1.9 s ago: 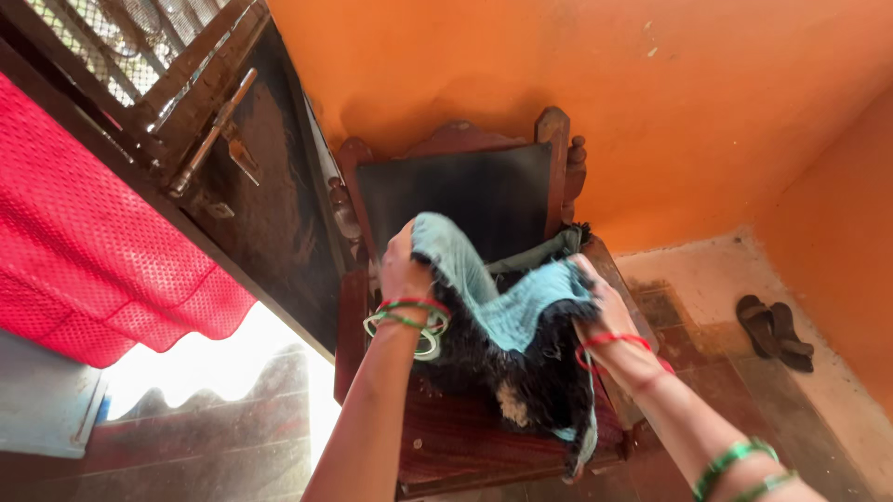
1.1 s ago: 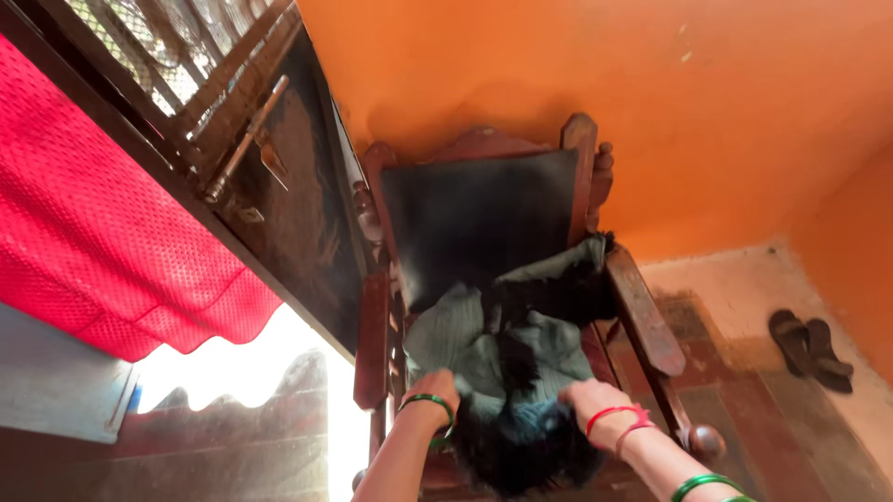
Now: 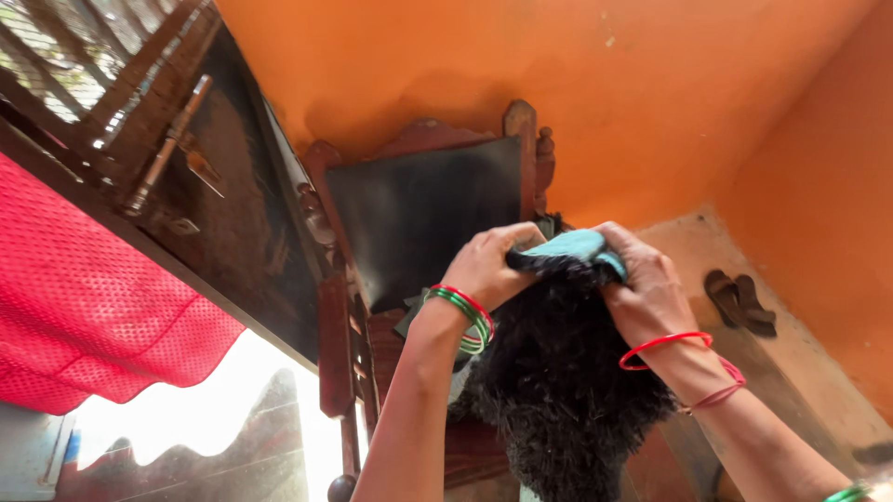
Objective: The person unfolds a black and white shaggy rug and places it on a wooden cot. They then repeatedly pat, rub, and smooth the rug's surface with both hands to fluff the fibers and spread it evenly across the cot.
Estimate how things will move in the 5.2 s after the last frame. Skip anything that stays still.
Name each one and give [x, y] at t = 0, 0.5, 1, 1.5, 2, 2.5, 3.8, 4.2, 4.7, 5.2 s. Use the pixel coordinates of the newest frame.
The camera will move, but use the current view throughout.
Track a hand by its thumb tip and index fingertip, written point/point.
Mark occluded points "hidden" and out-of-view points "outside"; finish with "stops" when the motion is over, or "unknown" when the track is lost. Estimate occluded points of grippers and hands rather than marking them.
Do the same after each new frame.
black and white shaggy rug with teal backing: [569, 370] [665, 325] [720, 360] [729, 445] outside outside hidden hidden hidden hidden
left hand: [542, 268]/[544, 248] [567, 311]/[564, 281] [524, 201]/[516, 203] [590, 231]/[573, 221] outside outside unknown
right hand: [607, 272]/[588, 235] [731, 237]/[729, 214] outside [878, 335]/[875, 287] outside outside unknown

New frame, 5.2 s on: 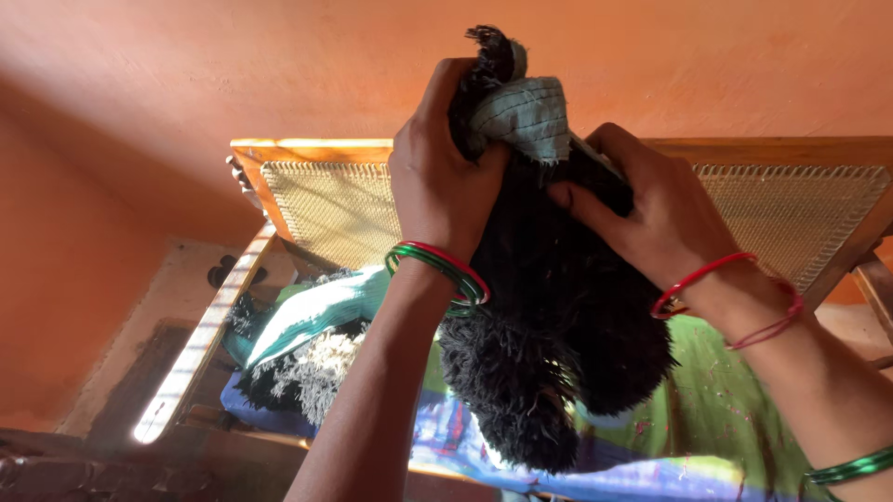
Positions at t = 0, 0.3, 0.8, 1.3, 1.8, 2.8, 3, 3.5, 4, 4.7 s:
black and white shaggy rug with teal backing: [551, 279] [580, 240] [675, 169] [761, 167] [764, 182] [717, 204] [702, 202] [755, 199] [822, 190] [798, 202]
left hand: [497, 138]/[479, 70] [533, 100]/[518, 28] [589, 67]/outside [646, 63]/outside [652, 94]/[683, 22] [731, 114]/[744, 82] [730, 101]/[750, 73] [762, 114]/[774, 83] [758, 111]/[771, 93] [762, 125]/[768, 87]
right hand: [568, 195]/[590, 167] [654, 169]/[659, 147] [762, 98]/[771, 70] [827, 75]/[825, 43] [815, 107]/[816, 64] [778, 119]/[789, 94] [771, 171]/[777, 145] [851, 131]/[859, 92] outside outside

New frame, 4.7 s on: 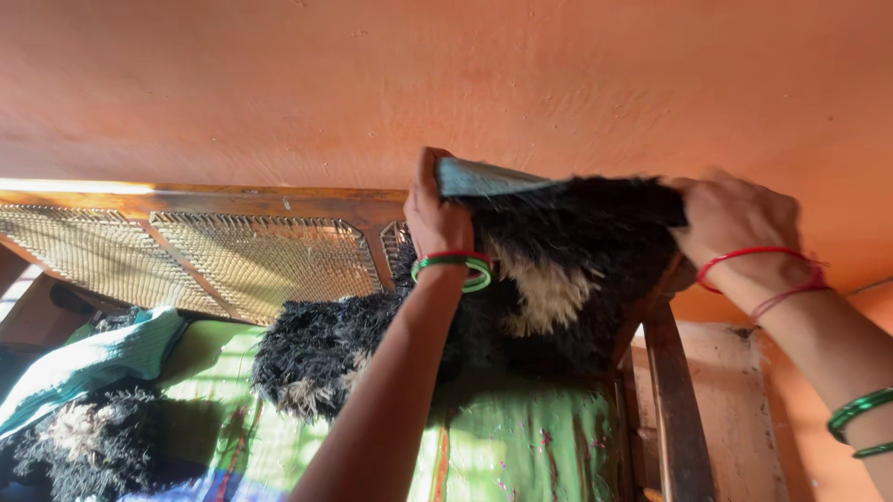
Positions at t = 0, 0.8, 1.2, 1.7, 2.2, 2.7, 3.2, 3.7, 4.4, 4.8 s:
black and white shaggy rug with teal backing: [495, 293] [515, 274] [518, 268] [511, 267] [487, 277] [482, 279] [484, 282] [492, 281] stops
left hand: [448, 202]/[450, 157] [548, 181]/[536, 161] [532, 159]/[518, 159] [537, 167]/[526, 157] [585, 220]/[562, 163] [583, 207]/[563, 163] [585, 198]/[563, 182] [584, 198]/[571, 180] [531, 184]/[525, 183] [525, 184]/[520, 186]
right hand: [679, 220]/[669, 189] [599, 175]/[616, 138] [591, 186]/[602, 180] [592, 167]/[605, 164] [597, 160]/[603, 167] [632, 192]/[637, 179] [633, 166]/[647, 182] [587, 251]/[616, 181] [568, 190]/[579, 184] [579, 173]/[590, 184]

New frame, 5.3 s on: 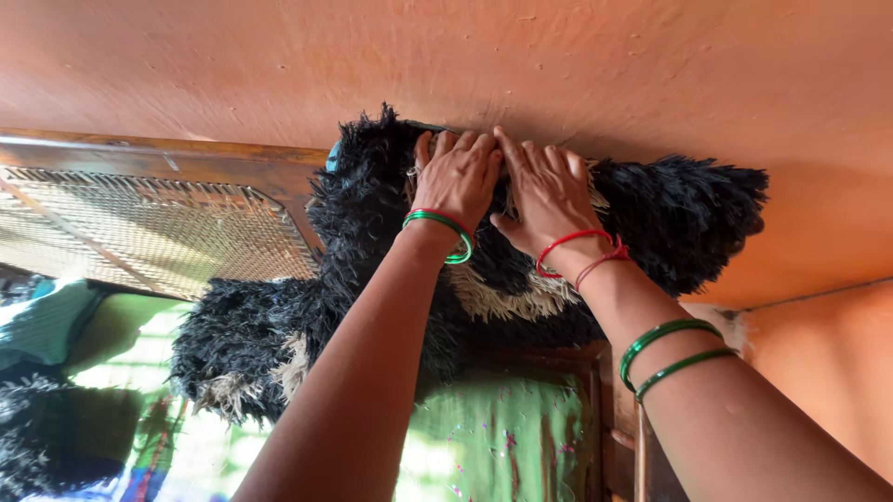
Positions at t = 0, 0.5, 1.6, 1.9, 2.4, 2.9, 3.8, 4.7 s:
black and white shaggy rug with teal backing: [453, 272] [434, 274] [416, 269] [415, 271] [401, 270] [410, 267] [423, 270] [424, 272]
left hand: [496, 155]/[490, 144] [403, 212]/[396, 141] [399, 205]/[396, 161] [401, 209]/[396, 161] [399, 211]/[398, 153] [350, 201]/[324, 151] [351, 207]/[332, 152] [368, 262]/[356, 242]
right hand: [500, 218]/[505, 125] [502, 210]/[510, 157] [458, 211]/[465, 169] [447, 229]/[461, 167] [467, 218]/[471, 167] [466, 228]/[479, 175] [412, 208]/[417, 163] [416, 206]/[411, 164]

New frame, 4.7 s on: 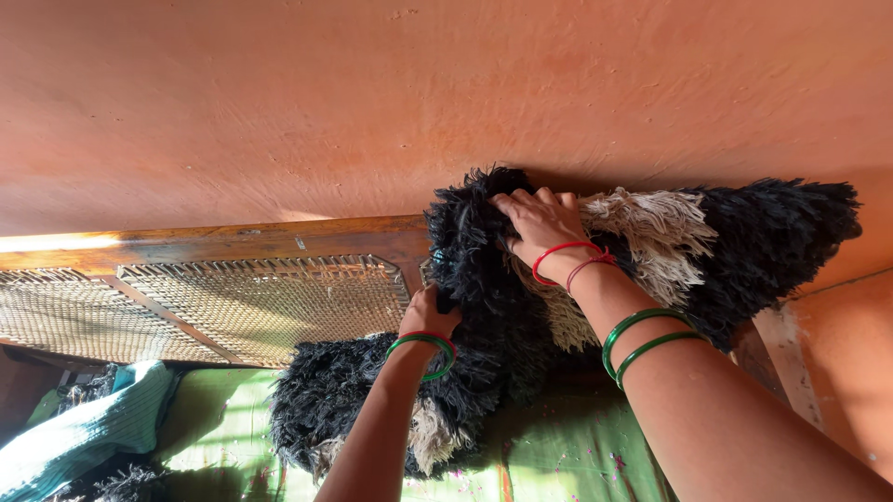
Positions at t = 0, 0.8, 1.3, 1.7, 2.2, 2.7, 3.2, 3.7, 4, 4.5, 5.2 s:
black and white shaggy rug with teal backing: [523, 307] [496, 298] [493, 300] [497, 296] [492, 297] [503, 296] [506, 297] [502, 296] [500, 298] [505, 298] [483, 299]
left hand: [456, 307]/[436, 288] [378, 209]/[339, 157] [430, 229]/[401, 199] [438, 270]/[404, 197] [486, 275]/[469, 185] [461, 236]/[477, 194] [459, 240]/[473, 197] [466, 254]/[472, 197] [468, 256]/[472, 198] [471, 253]/[471, 196] [371, 258]/[319, 205]
right hand: [509, 242]/[495, 200] [505, 241]/[494, 194] [491, 224]/[501, 191] [509, 196]/[521, 182] [526, 181]/[538, 185] [548, 216]/[572, 192] [555, 206]/[575, 203] [569, 202]/[582, 204] [572, 194]/[587, 190] [539, 241]/[543, 182] [479, 237]/[489, 173]

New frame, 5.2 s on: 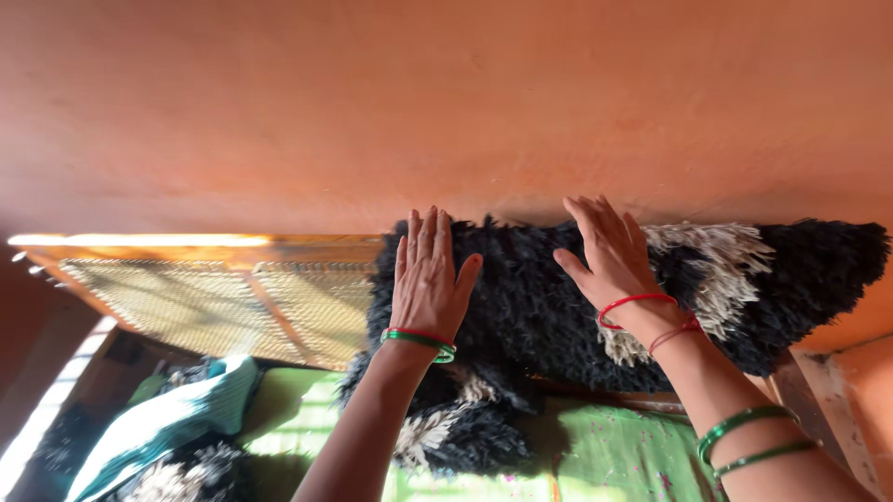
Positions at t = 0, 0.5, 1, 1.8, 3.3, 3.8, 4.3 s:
left hand: [476, 258]/[436, 213] [342, 277]/[294, 221] [219, 303]/[146, 242] [36, 415]/outside [38, 311]/outside [163, 280]/[120, 217] [317, 263]/[290, 214]
right hand: [559, 252]/[572, 201] [438, 259]/[470, 203] [315, 307]/[350, 223] [160, 353]/[192, 243] [130, 287]/[165, 217] [314, 255]/[324, 214] [376, 272]/[378, 244]

